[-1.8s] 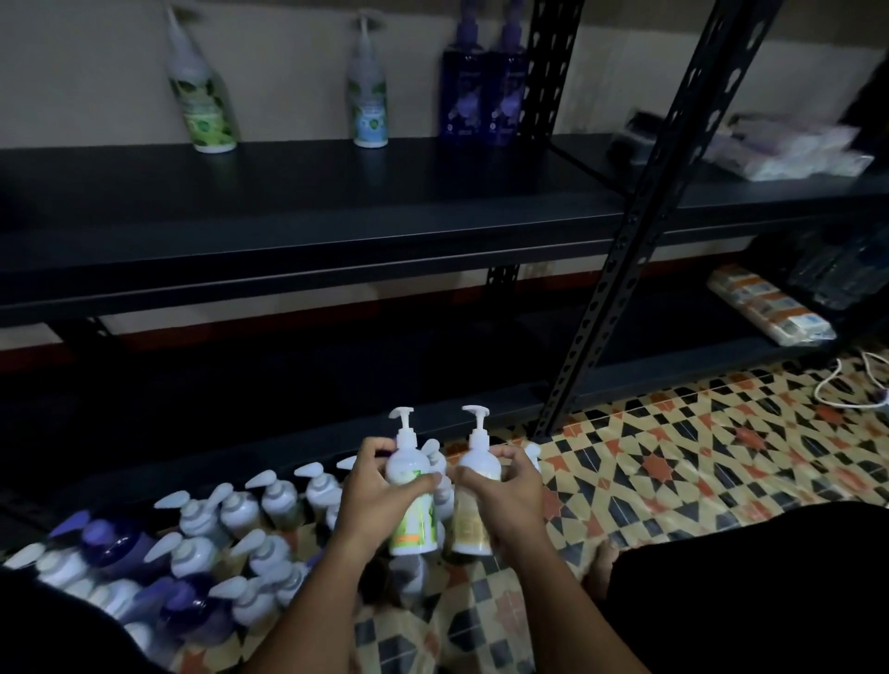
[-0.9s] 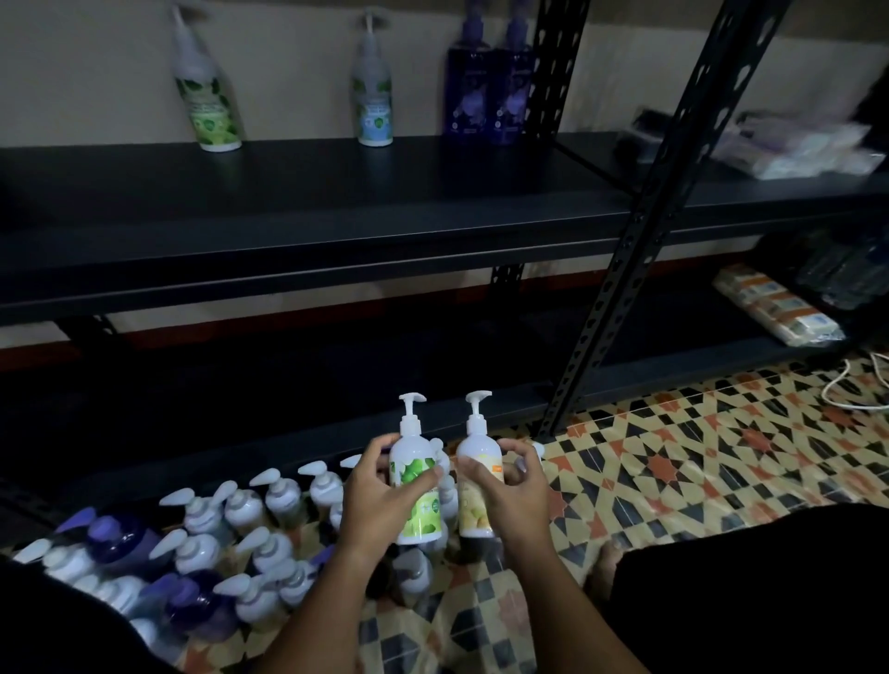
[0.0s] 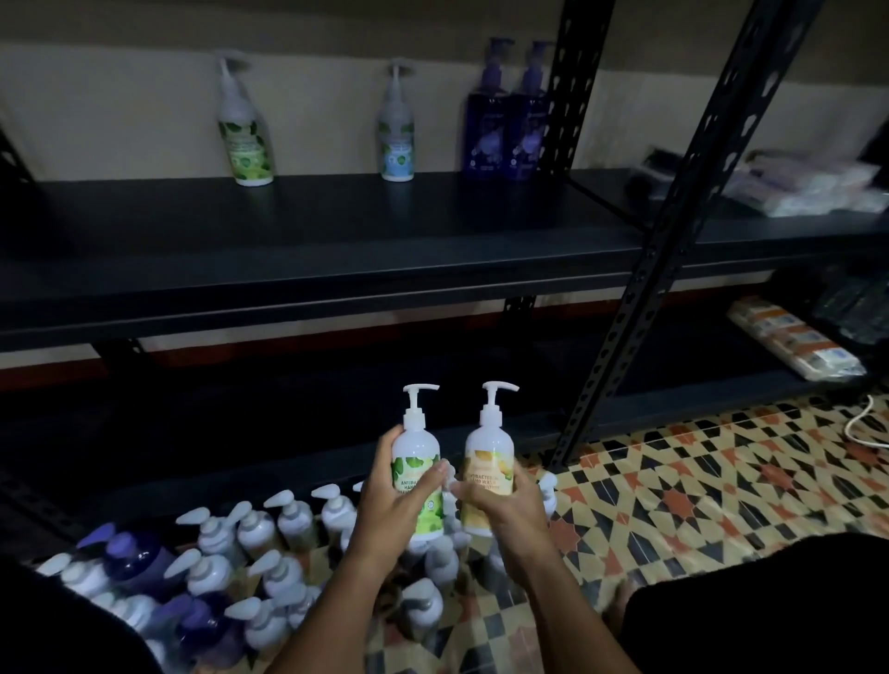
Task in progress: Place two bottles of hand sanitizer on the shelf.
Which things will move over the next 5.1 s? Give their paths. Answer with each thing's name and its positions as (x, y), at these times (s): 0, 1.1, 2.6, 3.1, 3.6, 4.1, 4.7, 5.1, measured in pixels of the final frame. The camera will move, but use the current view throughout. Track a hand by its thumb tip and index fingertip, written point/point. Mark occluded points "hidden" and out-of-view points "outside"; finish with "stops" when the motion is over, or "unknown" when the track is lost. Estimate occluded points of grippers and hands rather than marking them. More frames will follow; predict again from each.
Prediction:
white pump bottle with green label: (417, 479) (256, 190) (284, 145) (291, 137) (288, 135) (287, 142) stops
white pump bottle with orange label: (488, 475) (333, 169) (337, 175) (338, 177) (342, 173) (313, 179) (156, 194) (122, 175)
left hand: (445, 463)/(419, 427) (276, 161)/(233, 119) (306, 169)/(260, 144) (303, 150)/(263, 99) (311, 159)/(258, 115) (272, 243)/(281, 222) (129, 252)/(130, 224) (102, 247)/(82, 213)
right hand: (450, 492)/(467, 475) (288, 195)/(309, 168) (310, 201)/(315, 178) (311, 203)/(317, 178) (312, 198)/(321, 177) (280, 190)/(301, 150) (120, 215)/(150, 172) (95, 207)/(133, 178)

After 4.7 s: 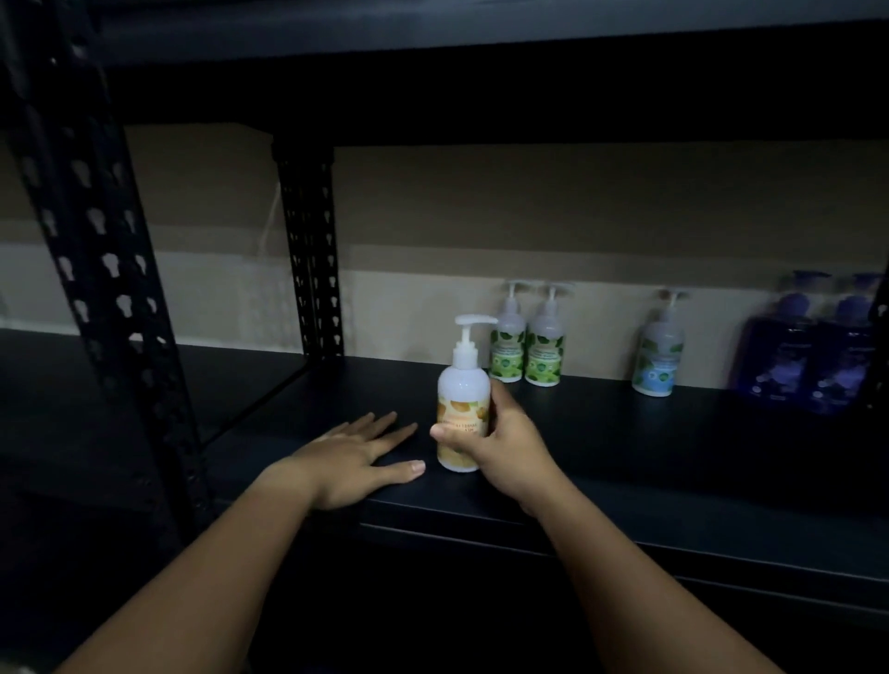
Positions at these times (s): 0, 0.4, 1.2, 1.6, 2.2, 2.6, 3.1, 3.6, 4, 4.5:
white pump bottle with orange label: (463, 414) (423, 377) (379, 339) stops
left hand: (427, 466)/(418, 421) (397, 445)/(383, 402) (393, 435)/(386, 392) (393, 436)/(384, 392) (392, 435)/(385, 392) (389, 434)/(387, 394) (393, 435)/(384, 399) (460, 478)/(452, 477) outside outside
right hand: (431, 431)/(456, 388) (396, 401)/(426, 376) (358, 367)/(395, 346) (359, 369)/(396, 344) (363, 367)/(392, 348) (362, 369)/(387, 354) (391, 389)/(410, 372) (527, 529)/(532, 526) outside outside

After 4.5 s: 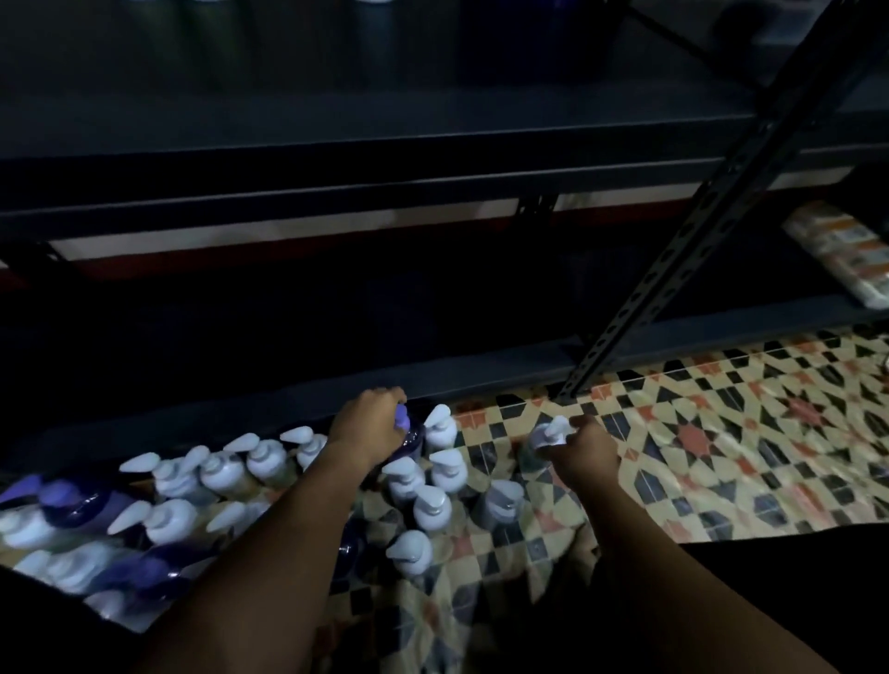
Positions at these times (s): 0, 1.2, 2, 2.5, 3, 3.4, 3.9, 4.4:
purple pump bottle: (404, 438) (395, 418) (390, 536) (392, 516) (378, 515) (391, 506) (361, 482) (376, 484)
white pump bottle with blue label: (542, 447) (525, 425) (488, 512) (481, 515) (474, 498) (477, 497) (470, 470) (481, 479)
left hand: (396, 425)/(404, 404) (399, 396)/(380, 381) (424, 428)/(416, 458) (403, 434)/(405, 438) (398, 425)/(401, 439) (416, 454)/(408, 438) (344, 405)/(389, 437) (373, 418)/(383, 404)
right hand: (550, 445)/(563, 441) (535, 398)/(549, 412) (490, 411)/(488, 449) (441, 459)/(491, 449) (466, 410)/(464, 430) (441, 459)/(486, 432) (479, 407)/(472, 411) (444, 445)/(474, 412)

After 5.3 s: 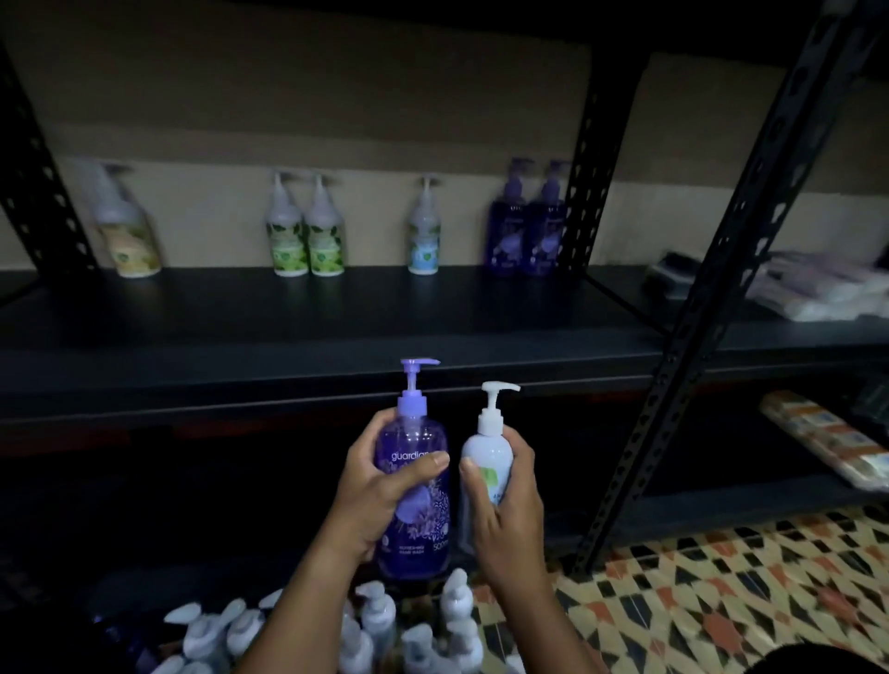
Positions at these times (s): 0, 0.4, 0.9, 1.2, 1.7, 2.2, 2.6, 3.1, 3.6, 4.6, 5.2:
purple pump bottle: (413, 496) (387, 357) (333, 306) (326, 292) (318, 283) stops
white pump bottle with blue label: (485, 486) (475, 357) (420, 307) (408, 283) (403, 252) (398, 242) stops
left hand: (444, 462)/(424, 420) (414, 314)/(394, 288) (348, 259)/(324, 246) (322, 257)/(312, 239) (310, 254)/(295, 237) (305, 254)/(289, 237) (314, 256)/(291, 238) (307, 255)/(292, 236) stops
right hand: (469, 463)/(490, 429) (455, 334)/(487, 296) (399, 313)/(427, 254) (389, 292)/(426, 239) (379, 268)/(415, 248) (379, 263)/(414, 242) (382, 259)/(415, 247) (374, 252)/(453, 216) (405, 256)/(459, 225) (411, 244)/(445, 206) (390, 239)/(415, 212)

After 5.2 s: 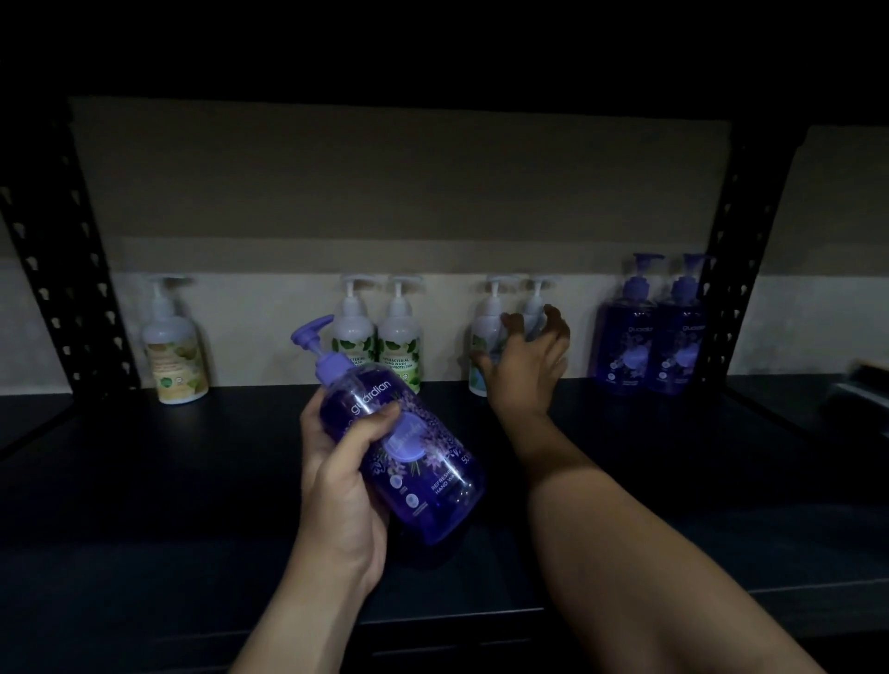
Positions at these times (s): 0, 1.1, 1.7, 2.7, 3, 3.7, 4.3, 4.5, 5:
purple pump bottle: (406, 450) (502, 472) (739, 459) (713, 360) (709, 358) (708, 365) stops
left hand: (394, 416)/(367, 374) (546, 451)/(458, 366) (810, 478)/(723, 362) (753, 411)/(684, 368) (745, 409)/(677, 371) (752, 421)/(671, 380) (852, 626)/(803, 550) outside outside
right hand: (478, 352)/(510, 319) (584, 437)/(600, 402) (743, 478)/(731, 450) (774, 470)/(772, 438) (777, 472)/(772, 439) (770, 477)/(773, 445) (822, 557)/(833, 576) outside outside

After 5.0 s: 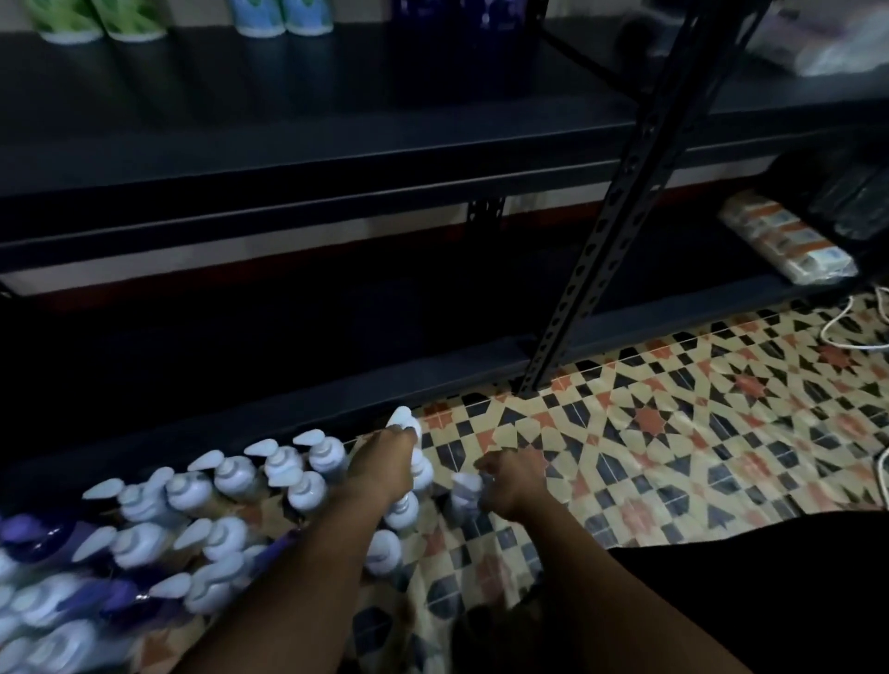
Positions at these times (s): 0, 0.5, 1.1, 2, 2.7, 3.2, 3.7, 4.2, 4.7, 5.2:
white pump bottle with orange label: (406, 432) (410, 427) (407, 444) (330, 562) (315, 550) (332, 520) (298, 481) (137, 216) outside outside
white pump bottle with blue label: (465, 497) (466, 483) (462, 461) (414, 579) (418, 560) (394, 545) (379, 504) (195, 218) outside outside
left hand: (400, 463)/(410, 459) (413, 451)/(418, 458) (408, 405)/(400, 385) (398, 497)/(348, 459) (392, 468)/(352, 435) (343, 445)/(345, 428) (373, 421)/(327, 377) (257, 189)/(179, 115) outside outside
right hand: (477, 502)/(475, 468) (463, 502)/(467, 492) (476, 416)/(473, 424) (392, 488)/(430, 462) (388, 463)/(439, 433) (428, 427)/(411, 438) (373, 443)/(404, 401) (260, 227)/(317, 157) (157, 28)/outside (156, 14)/outside

